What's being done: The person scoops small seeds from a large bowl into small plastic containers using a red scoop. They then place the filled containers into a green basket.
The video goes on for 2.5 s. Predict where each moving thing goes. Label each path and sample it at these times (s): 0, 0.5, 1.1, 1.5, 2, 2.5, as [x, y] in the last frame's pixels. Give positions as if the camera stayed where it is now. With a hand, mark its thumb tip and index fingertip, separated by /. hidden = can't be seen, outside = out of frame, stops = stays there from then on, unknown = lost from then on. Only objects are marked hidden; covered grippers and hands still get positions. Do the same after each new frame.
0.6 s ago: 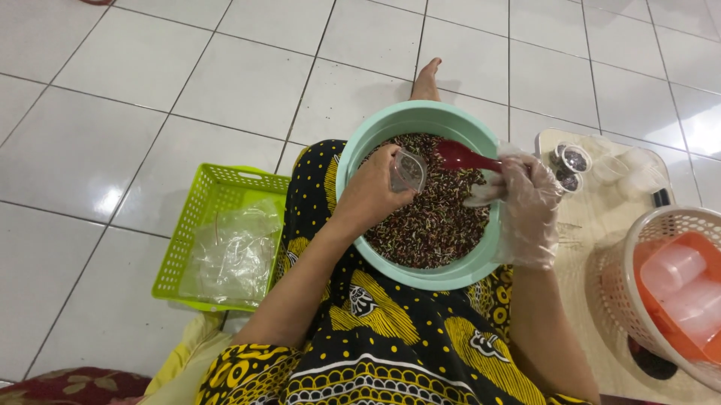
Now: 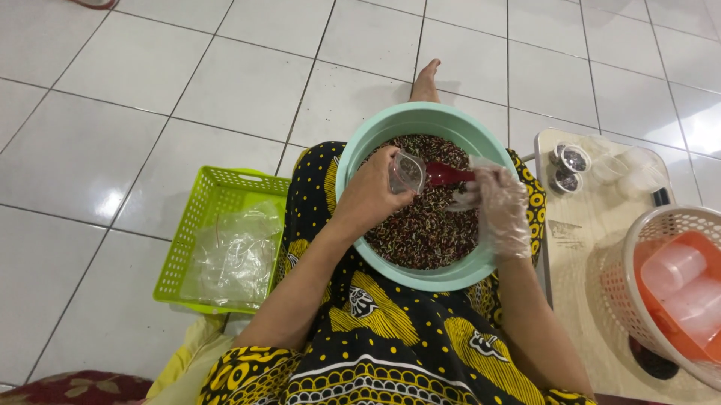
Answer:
red plastic scoop: [445, 174] [461, 157] [458, 159] [464, 159] [458, 165] [448, 170]
right hand: [477, 173]/[470, 168] [490, 171]/[482, 167] [496, 165]/[488, 158] [487, 169]/[479, 170] [493, 166]/[487, 164] [474, 174]/[467, 167]

